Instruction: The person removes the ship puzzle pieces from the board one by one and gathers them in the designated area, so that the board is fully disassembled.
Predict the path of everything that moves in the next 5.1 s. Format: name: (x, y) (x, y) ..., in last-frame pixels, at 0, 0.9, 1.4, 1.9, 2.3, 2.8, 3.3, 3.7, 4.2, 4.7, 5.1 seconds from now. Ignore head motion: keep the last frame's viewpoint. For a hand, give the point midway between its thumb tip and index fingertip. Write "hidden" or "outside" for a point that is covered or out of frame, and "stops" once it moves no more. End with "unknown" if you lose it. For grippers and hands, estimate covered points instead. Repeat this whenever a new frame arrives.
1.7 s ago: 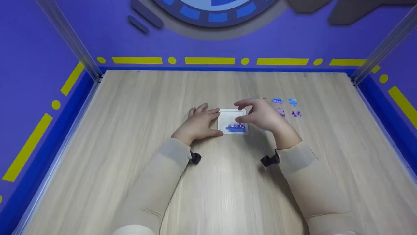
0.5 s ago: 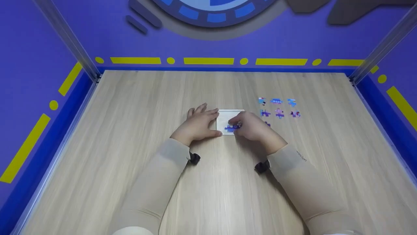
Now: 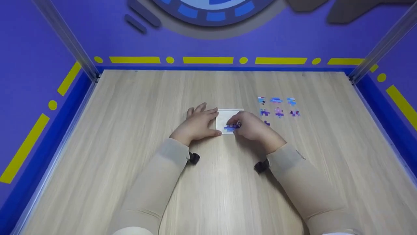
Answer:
elongated blue puzzle piece: (231, 128) (230, 128) (230, 127) (234, 124) (252, 120) (273, 117) (282, 116) (285, 117) (283, 123) stops
right hand: (235, 131) (234, 131) (233, 130) (237, 127) (254, 124) (274, 121) (282, 118) (286, 121) (285, 126) stops

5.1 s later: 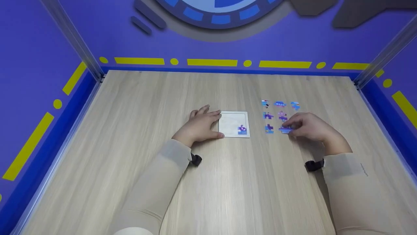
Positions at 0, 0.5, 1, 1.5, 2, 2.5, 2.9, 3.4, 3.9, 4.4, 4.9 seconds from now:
right hand: (287, 133) (287, 133) (287, 132) (280, 125) (257, 120) (246, 123) (240, 129) (242, 132) stops

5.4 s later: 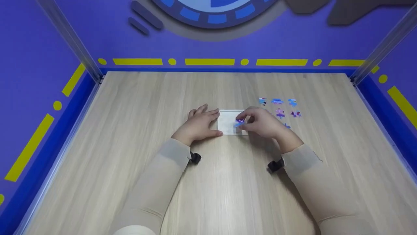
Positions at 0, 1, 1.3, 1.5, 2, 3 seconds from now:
blue and purple corner puzzle piece: (239, 123) (285, 116) (293, 116) (294, 118) (296, 122) hidden
right hand: (240, 126) (285, 120) (292, 119) (293, 120) (297, 124) unknown

